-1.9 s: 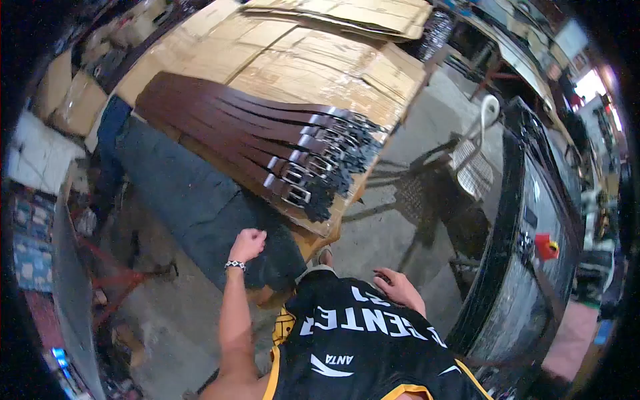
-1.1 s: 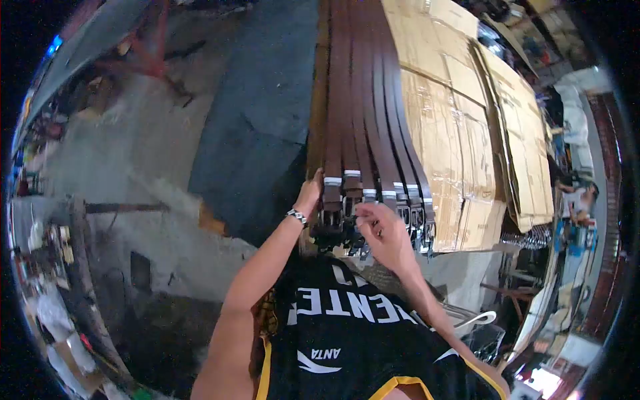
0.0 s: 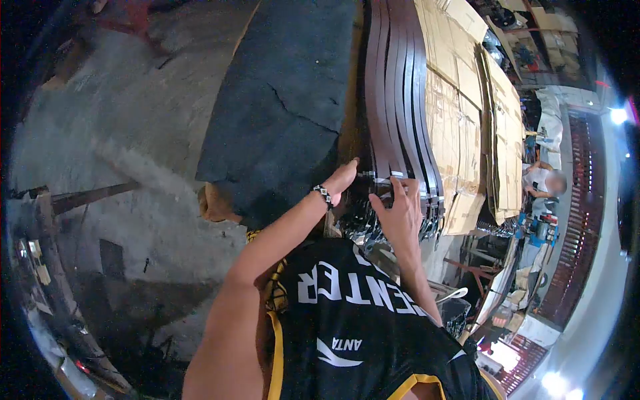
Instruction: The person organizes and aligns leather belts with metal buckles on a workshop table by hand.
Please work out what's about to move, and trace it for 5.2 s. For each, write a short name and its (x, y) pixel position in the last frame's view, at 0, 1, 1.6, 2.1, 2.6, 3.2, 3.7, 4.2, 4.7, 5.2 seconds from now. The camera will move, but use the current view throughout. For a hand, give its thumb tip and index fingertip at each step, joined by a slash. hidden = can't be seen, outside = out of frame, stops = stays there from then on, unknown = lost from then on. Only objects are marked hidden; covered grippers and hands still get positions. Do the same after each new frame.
bunch of brown leather belts: (381, 120) (372, 119) (364, 117) (365, 117) (365, 117) (379, 118) (377, 117) (382, 98) (394, 90) (394, 90)
left hand: (353, 160)/(363, 167) (372, 159)/(360, 163) (369, 156)/(362, 158) (371, 157)/(363, 158) (371, 158)/(364, 164) (381, 157)/(379, 166) (378, 151)/(377, 158) (377, 150)/(374, 161) (380, 153)/(380, 164) (360, 147)/(367, 160)
right hand: (375, 196)/(395, 179) (373, 192)/(394, 177) (396, 194)/(407, 182) (398, 196)/(409, 183) (408, 197)/(419, 187) (402, 193)/(412, 182) (399, 191)/(407, 178) (396, 192)/(404, 178) (392, 197)/(403, 181) (393, 198)/(405, 182)

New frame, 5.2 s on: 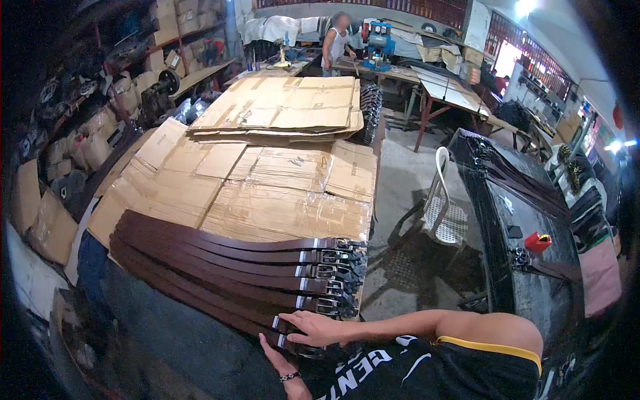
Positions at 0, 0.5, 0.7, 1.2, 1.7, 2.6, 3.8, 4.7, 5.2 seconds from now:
bunch of brown leather belts: (212, 305) (212, 305) (212, 305) (237, 328) (244, 327) (252, 324) (247, 338) (253, 328) (242, 317)
left hand: (259, 334)/(273, 323) (261, 350)/(262, 345) (266, 350)/(269, 345) (255, 352)/(270, 349) (236, 352)/(245, 333) (246, 350)/(260, 335) (240, 356)/(262, 352) (247, 349)/(269, 340) (231, 338)/(252, 316)
right hand: (289, 338)/(282, 314) (291, 333)/(279, 314) (282, 343)/(275, 326) (296, 359)/(297, 338) (288, 337)/(282, 318) (273, 346)/(270, 325) (298, 361)/(285, 339) (287, 366)/(268, 351) (278, 363)/(255, 340)

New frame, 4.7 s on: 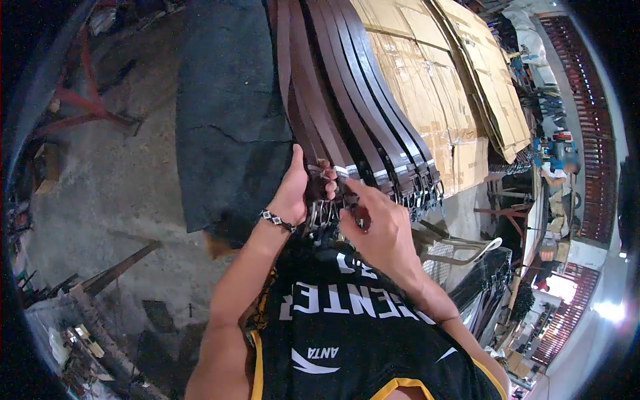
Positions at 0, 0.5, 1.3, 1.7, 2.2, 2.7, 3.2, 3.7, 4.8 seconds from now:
bunch of brown leather belts: (304, 135) (328, 116) (324, 116) (326, 119) (325, 120) (323, 120) (320, 118) (318, 123) (327, 123)
left hand: (293, 145)/(327, 165) (313, 120)/(360, 133) (322, 124)/(362, 127) (317, 123)/(359, 124) (321, 126)/(364, 129) (308, 128)/(368, 130) (312, 128)/(366, 129) (319, 135)/(357, 136) (325, 136)/(362, 145)
right hand: (346, 215)/(353, 182) (347, 202)/(378, 161) (341, 206)/(367, 163) (346, 212)/(371, 170) (353, 209)/(373, 172) (367, 199)/(379, 166) (365, 201)/(375, 169) (350, 207)/(369, 165) (346, 215)/(381, 166)

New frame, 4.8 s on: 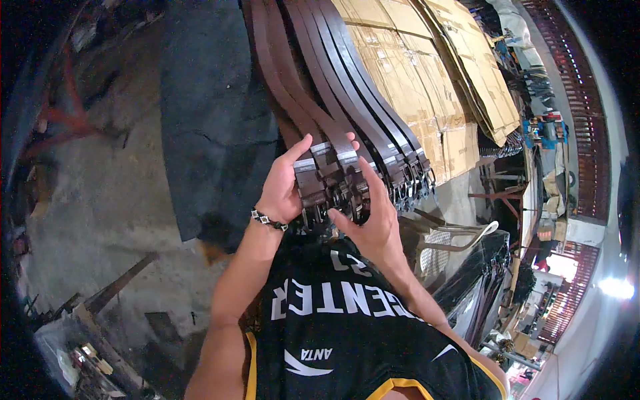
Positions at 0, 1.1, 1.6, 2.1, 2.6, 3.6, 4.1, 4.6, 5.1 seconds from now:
bunch of brown leather belts: (310, 120) (314, 122) (308, 122) (313, 127) (298, 139) (326, 127) (321, 128) (316, 133) (296, 130)
left hand: (309, 134)/(348, 139) (294, 118)/(349, 127) (307, 124)/(351, 145) (329, 118)/(347, 148) (287, 135)/(317, 154) (325, 111)/(353, 140) (325, 112)/(350, 143) (331, 119)/(347, 146) (292, 129)/(318, 153)
right hand: (336, 211)/(367, 159) (352, 216)/(374, 170) (336, 213)/(356, 166) (332, 219)/(364, 168) (349, 196)/(363, 170) (361, 230)/(383, 194) (360, 223)/(382, 186) (343, 223)/(366, 186) (331, 198)/(351, 174)

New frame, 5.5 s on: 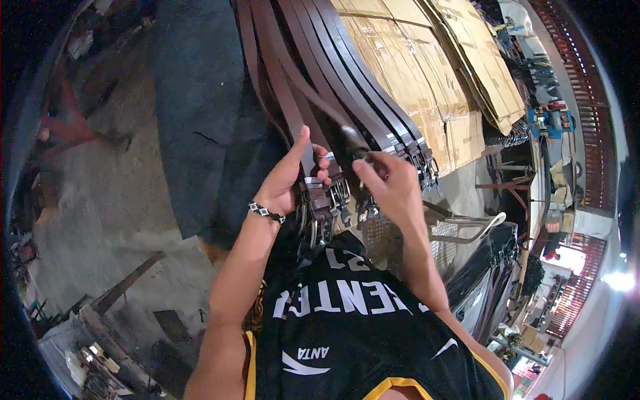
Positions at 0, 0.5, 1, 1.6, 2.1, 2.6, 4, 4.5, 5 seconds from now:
bunch of brown leather belts: (293, 130) (307, 122) (306, 120) (311, 123) (290, 122) (293, 122) (300, 126) (304, 127) (313, 124)
brown leather belt: (310, 95) (314, 108) hidden hidden hidden hidden hidden hidden hidden
left hand: (301, 127)/(319, 154) (316, 114)/(344, 142) (324, 116)/(354, 125) (336, 117)/(348, 138) (290, 120)/(300, 148) (298, 132)/(304, 158) (310, 115)/(346, 133) (314, 114)/(349, 131) (329, 116)/(357, 135)
right hand: (359, 165)/(368, 164) (337, 207)/(358, 184) (338, 203)/(359, 183) (346, 200)/(355, 187) (343, 193)/(344, 178) (312, 198)/(327, 166) (358, 206)/(358, 202) (362, 197)/(362, 193) (359, 190)/(367, 180)

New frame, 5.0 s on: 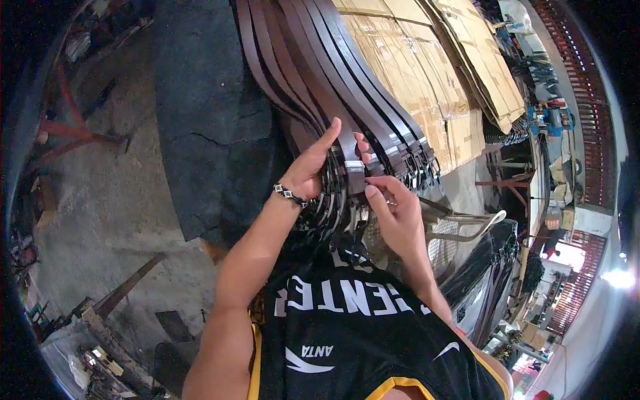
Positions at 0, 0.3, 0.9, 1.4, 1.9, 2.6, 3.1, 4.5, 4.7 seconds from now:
bunch of brown leather belts: (318, 125) (327, 118) (304, 125) (316, 124) (313, 120) (302, 120) (173, 66) (271, 134) (261, 139)
brown leather belt: hidden hidden (330, 111) (352, 109) (332, 104) (343, 97) (370, 6) (298, 119) (275, 124)
left hand: (334, 117)/(361, 136) (344, 114)/(370, 135) (298, 124)/(309, 151) (323, 121)/(337, 148) (338, 116)/(360, 136) (313, 118)/(346, 133) (150, 70)/(159, 110) (283, 139)/(325, 155) (274, 139)/(310, 162)
right hand: (364, 191)/(372, 181) (355, 193)/(375, 171) (333, 188)/(350, 167) (386, 145)/(382, 143) (360, 197)/(373, 175) (383, 169)/(390, 148) (443, 51)/(440, 65) (320, 201)/(311, 215) (309, 207)/(308, 226)

